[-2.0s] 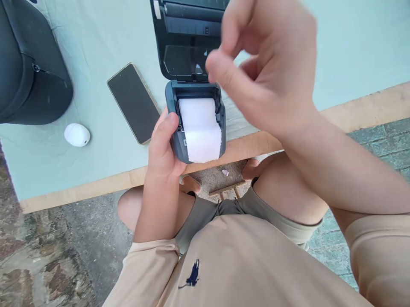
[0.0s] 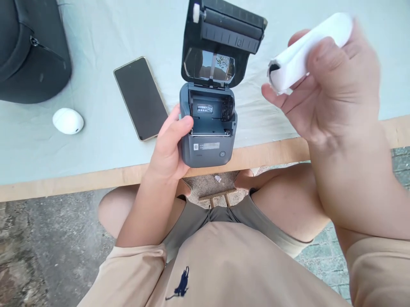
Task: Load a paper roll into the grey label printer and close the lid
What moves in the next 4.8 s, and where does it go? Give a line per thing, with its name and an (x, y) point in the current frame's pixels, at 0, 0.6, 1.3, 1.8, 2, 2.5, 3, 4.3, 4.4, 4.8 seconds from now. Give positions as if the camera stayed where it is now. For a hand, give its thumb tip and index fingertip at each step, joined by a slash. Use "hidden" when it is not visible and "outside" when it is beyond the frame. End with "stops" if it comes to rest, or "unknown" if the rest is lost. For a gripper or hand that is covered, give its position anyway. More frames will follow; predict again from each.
grey label printer: (208, 118) (207, 119) (204, 121) (198, 120) (200, 120) (204, 125) (206, 127) (207, 120) (210, 122) (211, 122)
white paper roll with wide black core: (309, 54) (236, 93) (204, 113) (197, 127) (201, 129) (210, 148) (211, 154) (209, 124) (213, 124) (214, 123)
left hand: (190, 112)/(202, 102) (192, 112)/(203, 101) (191, 115)/(199, 104) (194, 124)/(189, 105) (199, 131)/(187, 102) (205, 147)/(186, 96) (206, 129)/(198, 98) (179, 106)/(196, 102) (185, 108)/(199, 99) (187, 109)/(200, 97)
right hand: (303, 52)/(304, 29) (237, 112)/(232, 72) (222, 99)/(212, 111) (212, 156)/(203, 162) (212, 131)/(207, 122) (217, 126)/(217, 106) (220, 134)/(216, 96) (231, 94)/(230, 97) (223, 112)/(219, 111) (223, 122)/(222, 121)

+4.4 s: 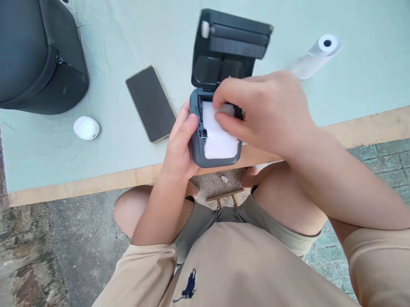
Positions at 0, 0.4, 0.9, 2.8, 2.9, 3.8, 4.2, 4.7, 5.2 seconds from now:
grey label printer: (216, 119) (216, 120) (216, 120) (215, 119) (215, 119) (213, 117) (210, 123) stops
white paper roll with narrow core: (317, 56) (317, 56) hidden (228, 110) (224, 107) (217, 126) (220, 148) (217, 154) (212, 150)
white paper roll with wide black core: (218, 122) (219, 121) (253, 96) hidden hidden (259, 93) stops
left hand: (192, 108)/(204, 99) (193, 108)/(205, 96) (193, 104)/(209, 98) (204, 116)/(204, 100) (204, 116)/(203, 100) (219, 138)/(191, 89) (194, 121)/(192, 90) (199, 112)/(204, 100) (180, 103)/(202, 110)
right hand: (228, 109)/(224, 109) (228, 119)/(226, 119) (269, 115)/(245, 79) (232, 112)/(233, 103) (231, 109)/(231, 107) unknown

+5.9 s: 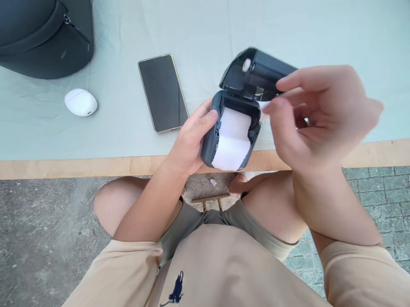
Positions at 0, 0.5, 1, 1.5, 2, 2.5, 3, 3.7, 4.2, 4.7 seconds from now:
white paper roll with narrow core: (234, 128) (242, 131) (344, 73) (312, 86) stops
white paper roll with wide black core: (273, 106) (273, 106) (273, 106) (273, 106) (290, 92) (248, 116) (234, 129) (233, 148) (231, 153) (232, 149)
left hand: (218, 103)/(234, 101) (224, 110)/(239, 106) (218, 104)/(232, 103) (219, 104)/(236, 105) (218, 101)/(234, 101) (231, 113)/(233, 99) (225, 114)/(226, 100) (236, 141)/(223, 99) (230, 120)/(227, 99) (212, 98)/(230, 99)
right hand: (276, 105)/(271, 99) (248, 136)/(244, 121) (327, 78)/(332, 66) (300, 99)/(333, 56) (281, 102)/(295, 75) (256, 120)/(257, 114) (233, 143)/(237, 141) (264, 113)/(273, 72) (239, 134)/(237, 96) (241, 141)/(239, 100)

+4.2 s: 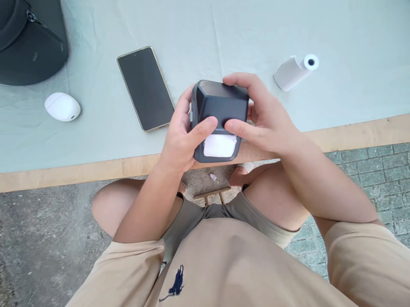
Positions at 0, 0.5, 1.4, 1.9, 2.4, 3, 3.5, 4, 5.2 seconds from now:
grey label printer: (219, 120) (221, 118) (220, 115) (226, 117) (219, 112) (219, 111) (221, 112) (222, 112) (222, 117)
white paper roll with narrow core: (297, 72) (297, 72) (297, 72) (297, 72) (297, 72) (297, 72) (299, 66) hidden (226, 123)
white paper roll with wide black core: (220, 146) (221, 141) (223, 114) (229, 126) (355, 52) (261, 97) (260, 101) stops
left hand: (214, 111)/(210, 89) (193, 89)/(214, 89) (208, 104)/(215, 83) (215, 107)/(222, 90) (203, 98)/(212, 87) (201, 97)/(213, 86) (203, 98)/(214, 87) (206, 98)/(215, 88) (228, 121)/(216, 93)
right hand: (226, 126)/(220, 85) (229, 133)/(222, 89) (230, 115)/(222, 99) (235, 122)/(232, 116) (352, 52)/(325, 57) (248, 116)/(261, 84) (280, 81)/(296, 50) (267, 105)/(292, 33) (237, 130)/(241, 131)

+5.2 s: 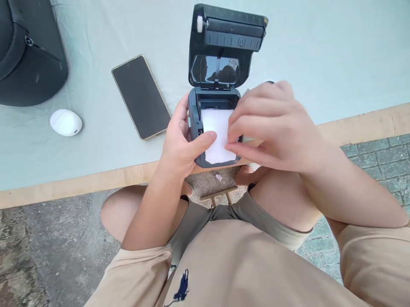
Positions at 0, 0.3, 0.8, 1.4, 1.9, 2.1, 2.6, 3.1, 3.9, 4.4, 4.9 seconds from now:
grey label printer: (215, 120) (219, 119) (215, 125) (218, 129) (219, 126) (220, 126) (217, 120) (215, 120) (217, 116) stops
white paper roll with narrow core: (217, 128) (221, 129) (221, 155) (222, 157) (223, 154) (221, 154) (220, 123) (252, 100) (309, 67) stops
white paper roll with wide black core: (268, 84) (268, 84) (268, 84) (268, 84) (268, 84) (268, 84) (268, 84) (268, 84) (268, 84) (288, 67) (226, 105)
left hand: (221, 126)/(209, 95) (226, 137)/(211, 96) (214, 117)/(209, 101) (213, 124)/(214, 106) (185, 100)/(214, 104) (184, 100)/(211, 102) (199, 108)/(212, 93) (199, 109)/(210, 98) (201, 105)/(212, 93) (201, 106)/(212, 92) (200, 105)/(210, 97)
right hand: (232, 134)/(237, 133) (264, 75)/(250, 33) (230, 137)/(226, 116) (224, 130)/(223, 116) (230, 135)/(225, 111) (230, 143)/(223, 113) (244, 97)/(240, 100) (256, 113)/(252, 83) (303, 79)/(342, 17) (271, 87)/(290, 36) (236, 110)/(228, 106)

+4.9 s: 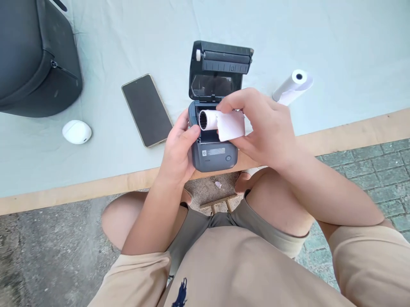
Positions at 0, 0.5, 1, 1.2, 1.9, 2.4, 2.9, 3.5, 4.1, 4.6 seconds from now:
grey label printer: (213, 128) (211, 130) (214, 129) (214, 129) (218, 135) (215, 138) (210, 133) (210, 132) (213, 129) (211, 127)
white paper roll with wide black core: (221, 122) (211, 138) (214, 131) (215, 132) (224, 154) (220, 162) (219, 159) (215, 156) (216, 130) (252, 105)
left hand: (200, 120)/(209, 112) (202, 126)/(207, 109) (216, 139)/(206, 112) (218, 142)/(194, 102) (223, 157)/(197, 100) (217, 135)/(207, 112) (173, 114)/(204, 110) (174, 113)/(200, 116) (195, 120)/(208, 119) (185, 116)/(196, 107)
right hand: (231, 124)/(224, 121) (217, 151)/(218, 149) (221, 153)/(226, 152) (225, 151)/(225, 148) (255, 112)/(250, 78) (222, 142)/(215, 111) (228, 138)/(218, 101) (220, 141)/(222, 105) (224, 128)/(216, 113) (256, 116)/(262, 74)

